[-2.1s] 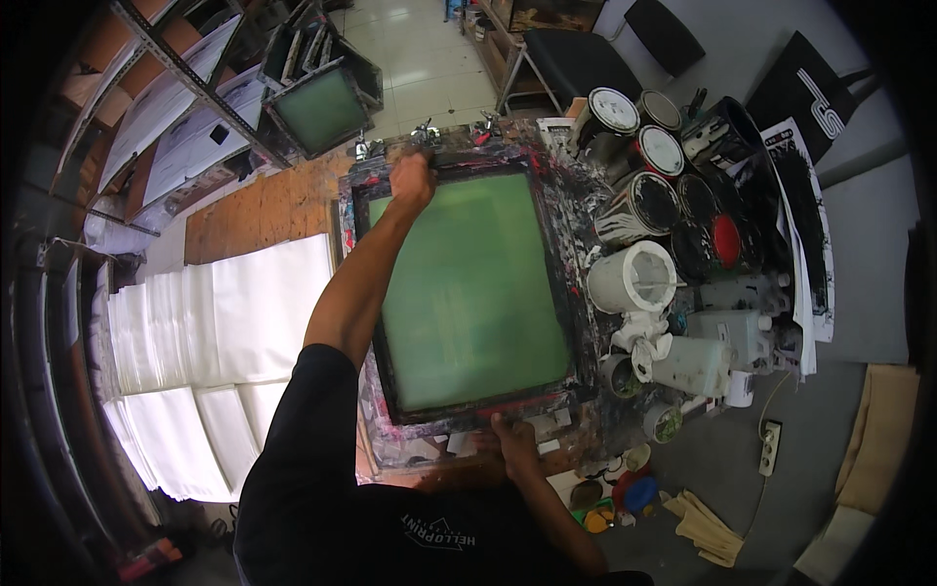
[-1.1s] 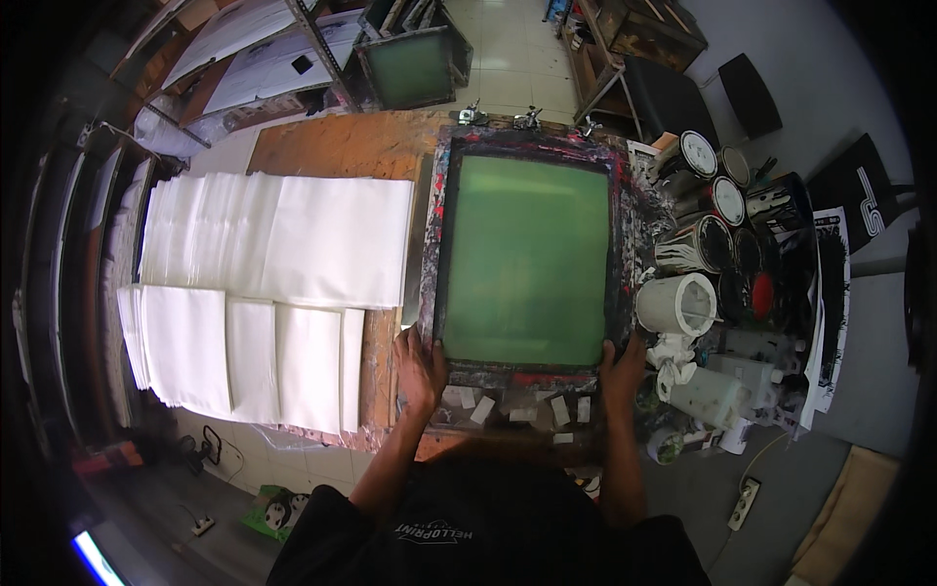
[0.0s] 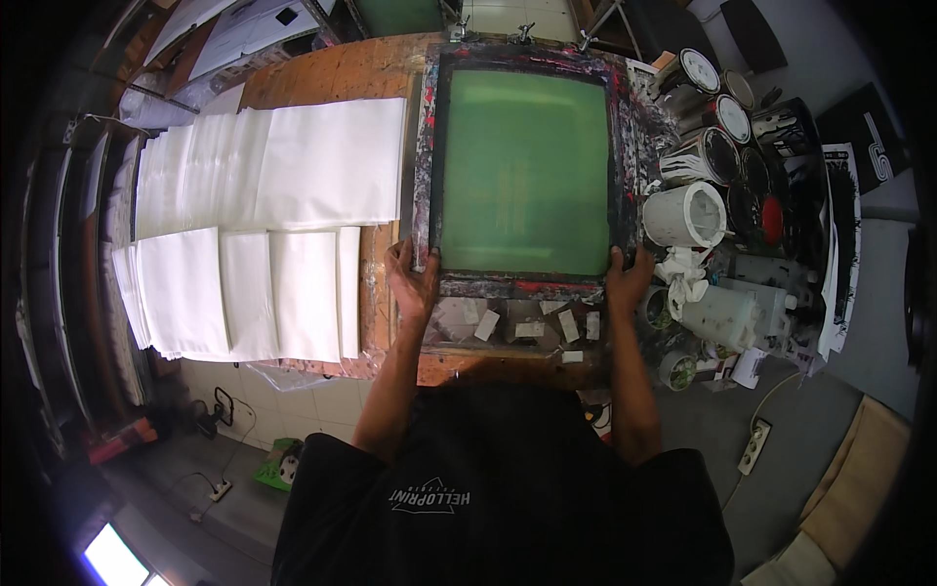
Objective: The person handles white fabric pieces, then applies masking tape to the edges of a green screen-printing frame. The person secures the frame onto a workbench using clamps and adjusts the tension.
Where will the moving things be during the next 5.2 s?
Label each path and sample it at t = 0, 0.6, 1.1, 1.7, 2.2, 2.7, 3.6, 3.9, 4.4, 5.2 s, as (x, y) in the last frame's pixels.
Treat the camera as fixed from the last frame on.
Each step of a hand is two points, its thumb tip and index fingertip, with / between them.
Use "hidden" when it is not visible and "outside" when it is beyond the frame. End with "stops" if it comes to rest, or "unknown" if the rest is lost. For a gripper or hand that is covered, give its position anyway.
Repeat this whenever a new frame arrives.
left hand: (433, 253)/(413, 237) (436, 252)/(414, 235) (435, 251)/(413, 233) (435, 251)/(413, 234) (433, 253)/(413, 236) (432, 260)/(411, 241) (430, 274)/(410, 256) stops
right hand: (616, 250)/(639, 243) (619, 250)/(641, 242) (618, 249)/(639, 241) (617, 248)/(638, 241) (618, 250)/(639, 244) (601, 192)/(618, 179) (588, 66)/(577, 55) (568, 57)/(594, 58) (576, 68)/(594, 62) (578, 66)/(598, 67)

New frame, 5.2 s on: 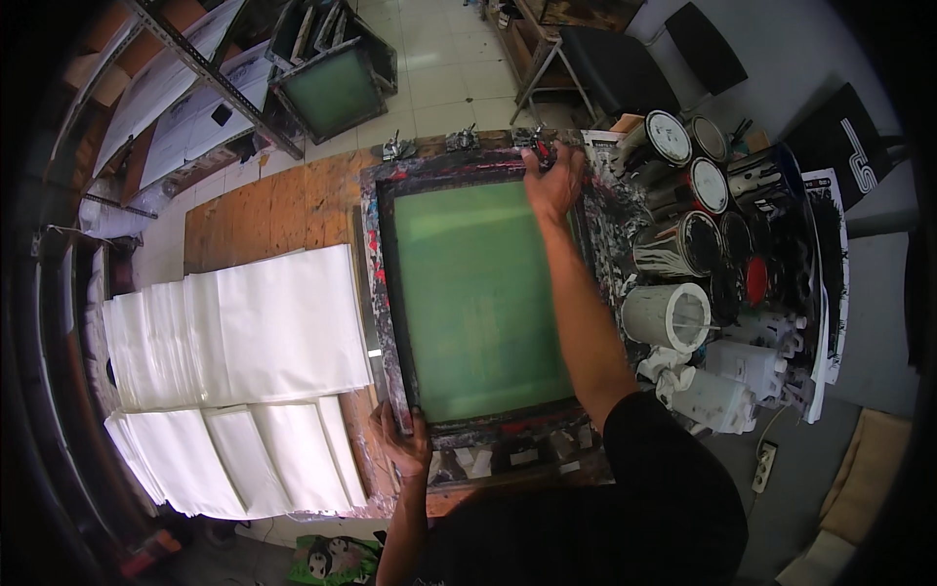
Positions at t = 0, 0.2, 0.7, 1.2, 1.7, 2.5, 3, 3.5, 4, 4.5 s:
right hand: (527, 154)/(550, 149) (525, 153)/(550, 145) (475, 146)/(467, 136) (465, 154)/(461, 143) (470, 150)/(462, 140) (452, 158)/(478, 148) (384, 222)/(390, 209) (472, 158)/(493, 137) (485, 155)/(487, 141) (499, 135)/(498, 123)

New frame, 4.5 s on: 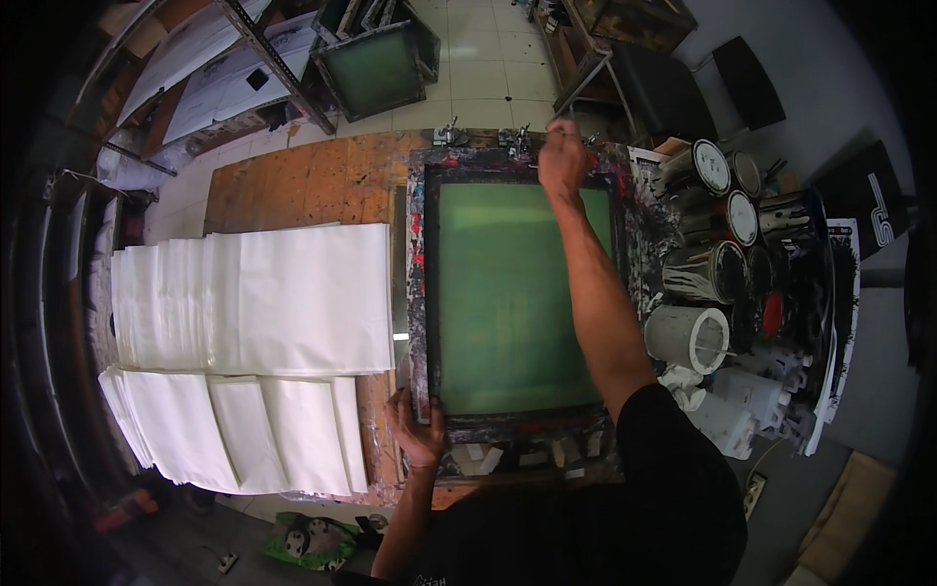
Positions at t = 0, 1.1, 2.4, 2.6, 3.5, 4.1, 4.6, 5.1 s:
right hand: (550, 139)/(551, 126) (503, 159)/(532, 153) (512, 130)/(518, 128) (514, 125)/(521, 132) (574, 159)/(606, 157) (597, 158)/(619, 148) (570, 162)/(593, 157) (570, 141)/(583, 123)

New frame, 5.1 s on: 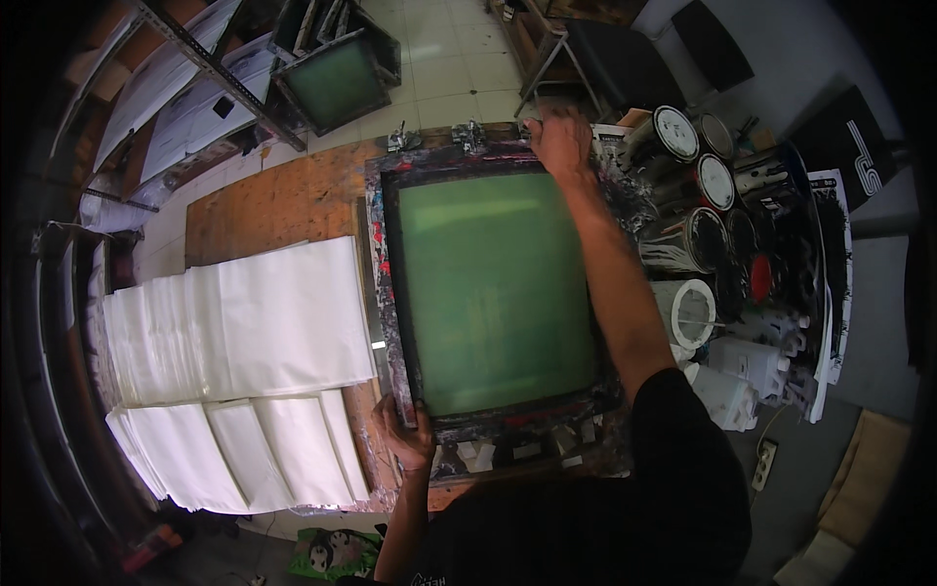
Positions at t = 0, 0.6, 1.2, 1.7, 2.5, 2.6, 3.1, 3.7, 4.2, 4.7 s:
right hand: (527, 126)/(539, 106) (584, 102)/(601, 101) (535, 113)/(540, 104) (541, 105)/(551, 102) (442, 133)/(426, 118) (436, 136)/(416, 126) (424, 141)/(408, 134) (406, 150)/(411, 137) (395, 158)/(419, 145) (402, 151)/(431, 130)

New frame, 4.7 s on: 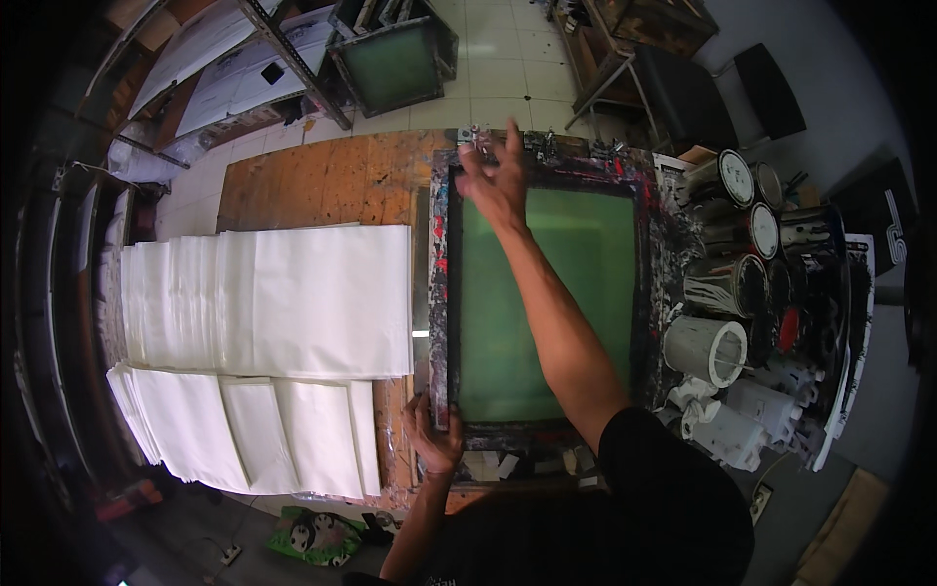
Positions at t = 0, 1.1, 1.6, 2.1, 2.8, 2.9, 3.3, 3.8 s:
right hand: (477, 148)/(507, 132) (487, 160)/(508, 111) (453, 193)/(454, 171) (412, 192)/(421, 194) (482, 120)/(486, 126) (479, 114)/(487, 111) (470, 130)/(471, 130) (625, 150)/(629, 150)

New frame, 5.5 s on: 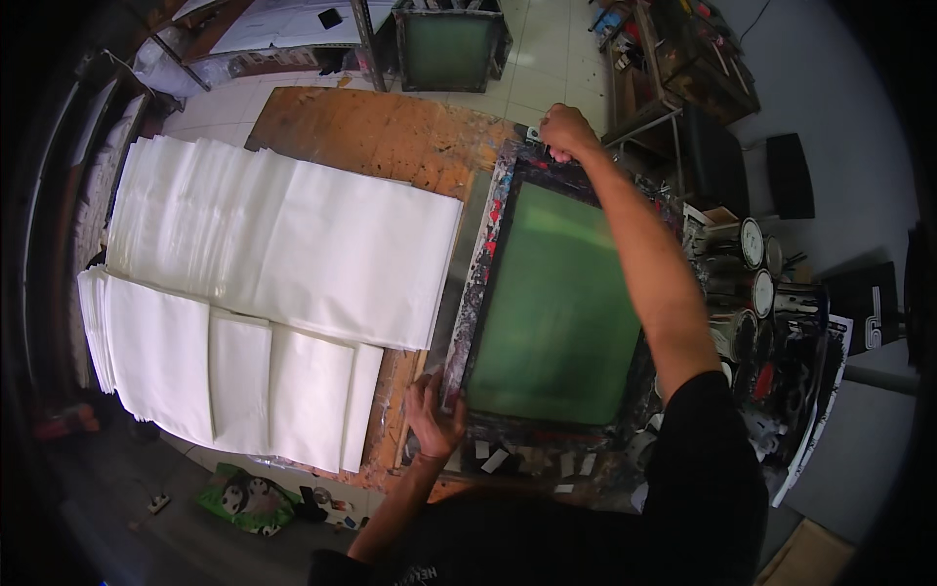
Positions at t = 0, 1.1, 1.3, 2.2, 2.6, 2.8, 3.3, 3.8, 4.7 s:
left hand: (458, 395)/(441, 370) (453, 397)/(436, 375) (453, 392)/(435, 371) (483, 380)/(460, 353) (484, 384)/(462, 356) (476, 384)/(456, 358) (459, 381)/(438, 358) (457, 386)/(438, 365) (452, 385)/(436, 363)
right hand: (540, 129)/(547, 134) (543, 148)/(539, 142) (548, 147)/(539, 142) (563, 134)/(568, 129) (568, 131)/(576, 131) (561, 126)/(572, 127) (596, 153)/(599, 147) (611, 177)/(603, 167) (598, 157)/(601, 153)

